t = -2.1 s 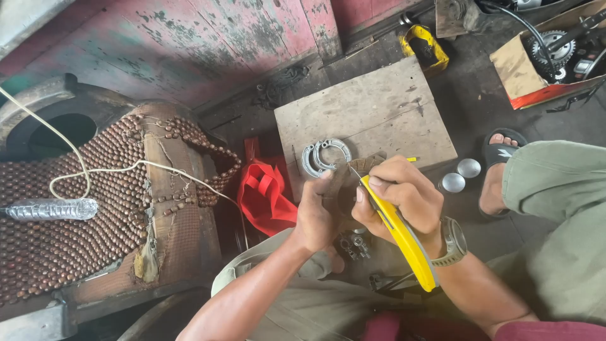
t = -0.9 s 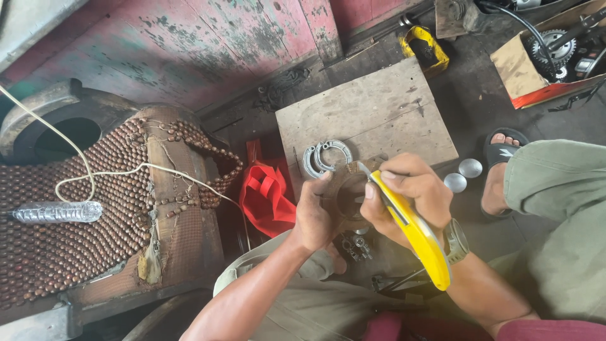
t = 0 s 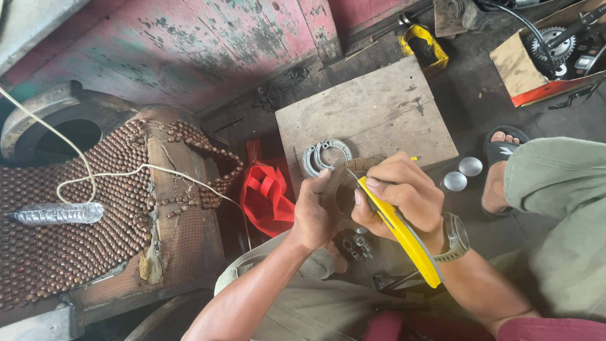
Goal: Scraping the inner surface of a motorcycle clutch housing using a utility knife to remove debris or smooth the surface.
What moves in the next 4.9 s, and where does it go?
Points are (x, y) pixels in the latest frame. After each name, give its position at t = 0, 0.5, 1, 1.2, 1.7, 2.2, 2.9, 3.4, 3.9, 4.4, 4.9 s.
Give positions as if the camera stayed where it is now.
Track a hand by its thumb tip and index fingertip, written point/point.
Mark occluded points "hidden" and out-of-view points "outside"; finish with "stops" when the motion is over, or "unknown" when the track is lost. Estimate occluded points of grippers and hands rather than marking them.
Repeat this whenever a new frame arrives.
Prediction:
yellow utility knife: (401, 229) (407, 231) (404, 227) (406, 231) (407, 229) (407, 232) (407, 225) (413, 222) (419, 220) (420, 221) (423, 223)
brown clutch plate ring: (348, 192) (350, 194) (348, 195) (348, 195) (350, 194) (349, 191) (350, 191) (357, 185) (361, 182) stops
left hand: (323, 167)/(358, 179) (326, 169)/(356, 182) (327, 168)/(356, 189) (332, 172)/(354, 195) (329, 170)/(357, 187) (325, 166)/(360, 183) (331, 163)/(355, 191) (341, 157)/(358, 177) (340, 155)/(355, 177) (341, 154)/(351, 180) (336, 155)/(346, 178)
right hand: (354, 190)/(364, 186) (356, 191)/(367, 188) (355, 190)/(369, 186) (357, 192)/(369, 189) (360, 187)/(370, 187) (358, 190)/(368, 191) (358, 190)/(371, 184) (366, 185)/(382, 178) (369, 182)/(385, 174) (371, 184)/(387, 177) (372, 187)/(387, 181)

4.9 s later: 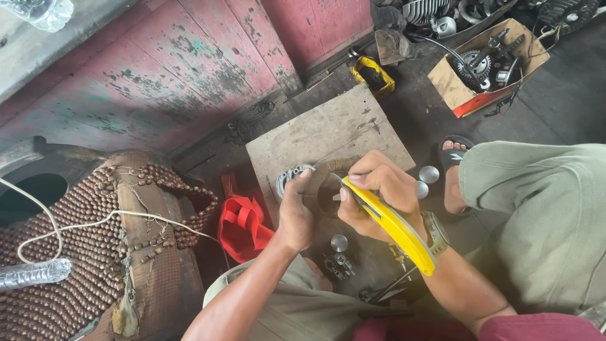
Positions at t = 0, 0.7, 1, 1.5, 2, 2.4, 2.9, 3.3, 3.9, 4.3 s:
yellow utility knife: (390, 222) (390, 220) (388, 215) (393, 216) (422, 205) (398, 211) (385, 217) (382, 219) (383, 220) (377, 221)
brown clutch plate ring: (331, 192) (331, 192) (331, 193) (331, 192) (333, 195) (327, 201) (322, 203) stops
left hand: (304, 170)/(316, 191) (303, 169)/(319, 188) (305, 170)/(325, 187) (303, 169)/(330, 183) (302, 171)/(350, 172) (295, 170)/(334, 178) (298, 177)/(336, 192) (298, 179)/(336, 193) (299, 178)/(344, 187) (300, 178)/(337, 191)
right hand: (340, 195)/(353, 188) (339, 195)/(353, 187) (339, 191)/(353, 183) (339, 191)/(352, 188) (366, 181)/(378, 169) (342, 191)/(355, 178) (334, 197)/(345, 188) (330, 194)/(343, 190) (331, 196)/(347, 189) (327, 194)/(339, 189)

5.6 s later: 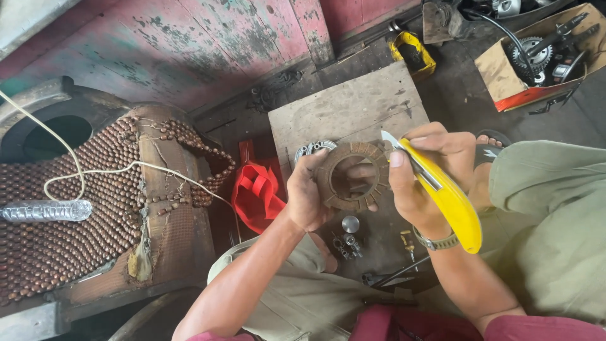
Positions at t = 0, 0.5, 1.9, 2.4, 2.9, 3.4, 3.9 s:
yellow utility knife: (445, 191) (411, 189) (546, 105) outside outside outside outside
brown clutch plate ring: (353, 176) (348, 173) (464, 150) (604, 73) outside outside outside
left hand: (317, 149)/(366, 153) (303, 141)/(361, 152) (424, 111)/(517, 129) (571, 32)/outside outside outside outside
right hand: (393, 154)/(414, 142) (373, 154)/(389, 145) outside/(595, 36) outside unknown

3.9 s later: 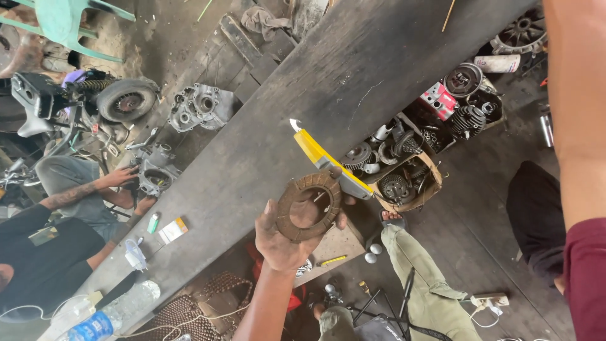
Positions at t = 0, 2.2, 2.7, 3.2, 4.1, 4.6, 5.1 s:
yellow utility knife: (328, 165) (242, 154) (199, 247) outside outside outside outside
brown clutch plate ring: (309, 207) (233, 209) (190, 312) outside outside outside outside
clear plastic bag with orange contents: hidden hidden (307, 99) (267, 156) hidden hidden hidden
left hand: (259, 202)/(312, 189) (178, 220)/(238, 168) (128, 333)/(201, 258) outside outside outside outside

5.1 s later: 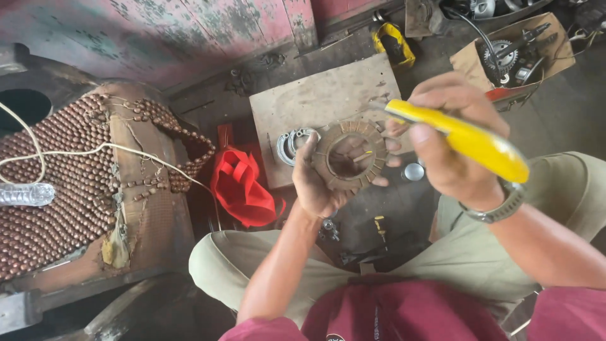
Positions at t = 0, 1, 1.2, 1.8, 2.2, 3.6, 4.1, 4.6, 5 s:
yellow utility knife: (456, 134) (389, 211) (390, 210) (384, 211) (384, 211) (388, 213) (383, 213) (386, 214) (388, 212)
brown clutch plate ring: (349, 155) (355, 174) (357, 177) (359, 175) stops
left hand: (310, 133)/(373, 129) (323, 158)/(355, 165) (324, 157)/(360, 162) (332, 156)/(366, 156) (332, 158)/(365, 156) (332, 159)/(361, 166) (334, 156)/(360, 162) (337, 155)/(367, 161) (337, 154)/(369, 160)
right hand: (414, 128)/(424, 103) (355, 193)/(371, 180) (359, 192)/(374, 178) (361, 185)/(371, 177) (362, 187)/(372, 179) (362, 187)/(373, 179) (361, 183)/(369, 181) (362, 184)/(372, 183) (363, 185)/(375, 178)

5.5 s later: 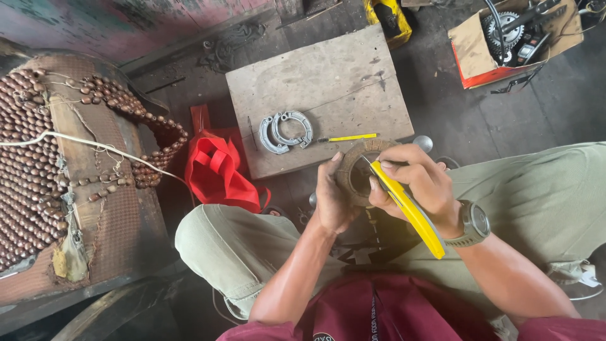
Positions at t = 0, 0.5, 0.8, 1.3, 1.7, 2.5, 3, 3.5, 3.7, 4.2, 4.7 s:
yellow utility knife: (407, 207) (410, 206) (405, 204) (403, 207) (399, 206) (402, 204) (396, 202) (395, 202) (392, 202) (390, 201) (387, 200)
brown clutch plate ring: (364, 172) (364, 172) (361, 170) (359, 175) (357, 176) (355, 174) stops
left hand: (331, 147)/(371, 152) (332, 148)/(371, 153) (325, 152)/(370, 151) (323, 160)/(358, 155) (323, 159)/(356, 155) (324, 156)/(357, 153) (321, 157)/(352, 153) (324, 152)/(354, 153) (324, 149)/(354, 150) stops
right hand: (369, 180)/(381, 169) (371, 175)/(381, 169) (369, 174)/(378, 170) (366, 177)/(377, 173) (365, 175)/(374, 173) (362, 175)/(374, 171) (359, 174)/(369, 173) stops

